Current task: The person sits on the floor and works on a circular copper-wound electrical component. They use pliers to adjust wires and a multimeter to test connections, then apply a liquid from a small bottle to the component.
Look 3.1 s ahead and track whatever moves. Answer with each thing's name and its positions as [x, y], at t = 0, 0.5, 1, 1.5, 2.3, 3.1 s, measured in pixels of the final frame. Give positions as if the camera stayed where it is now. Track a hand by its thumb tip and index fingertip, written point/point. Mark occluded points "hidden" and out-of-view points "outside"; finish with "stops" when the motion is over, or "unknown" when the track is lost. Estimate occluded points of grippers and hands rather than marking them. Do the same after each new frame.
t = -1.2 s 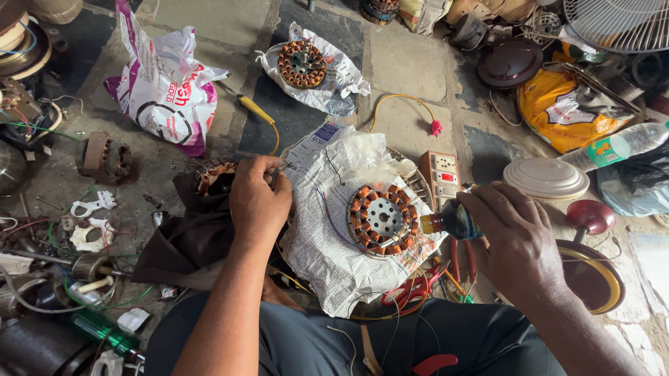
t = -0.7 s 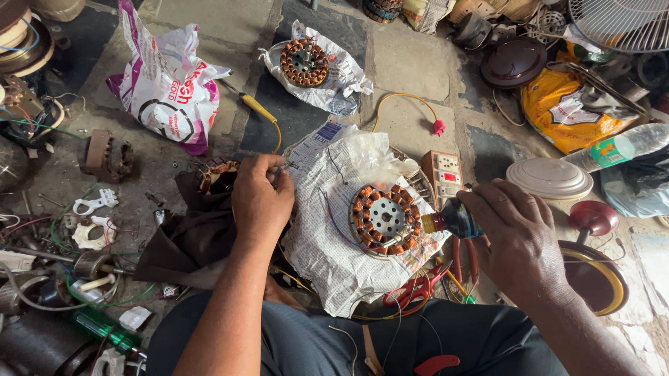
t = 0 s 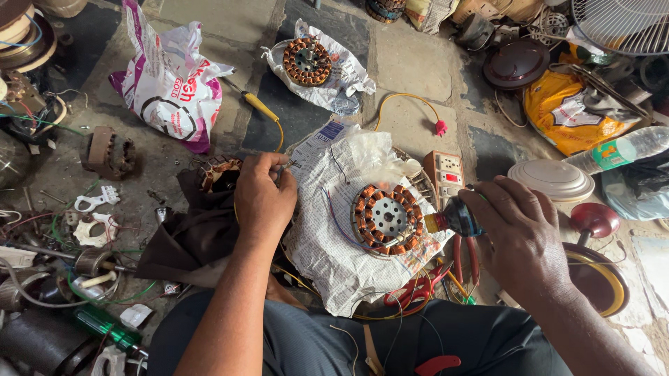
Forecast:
right hand: [478, 240]/[465, 193] [477, 239]/[462, 194] [482, 244]/[469, 197] [486, 245]/[471, 200] [483, 228]/[466, 187] [487, 234]/[473, 192]

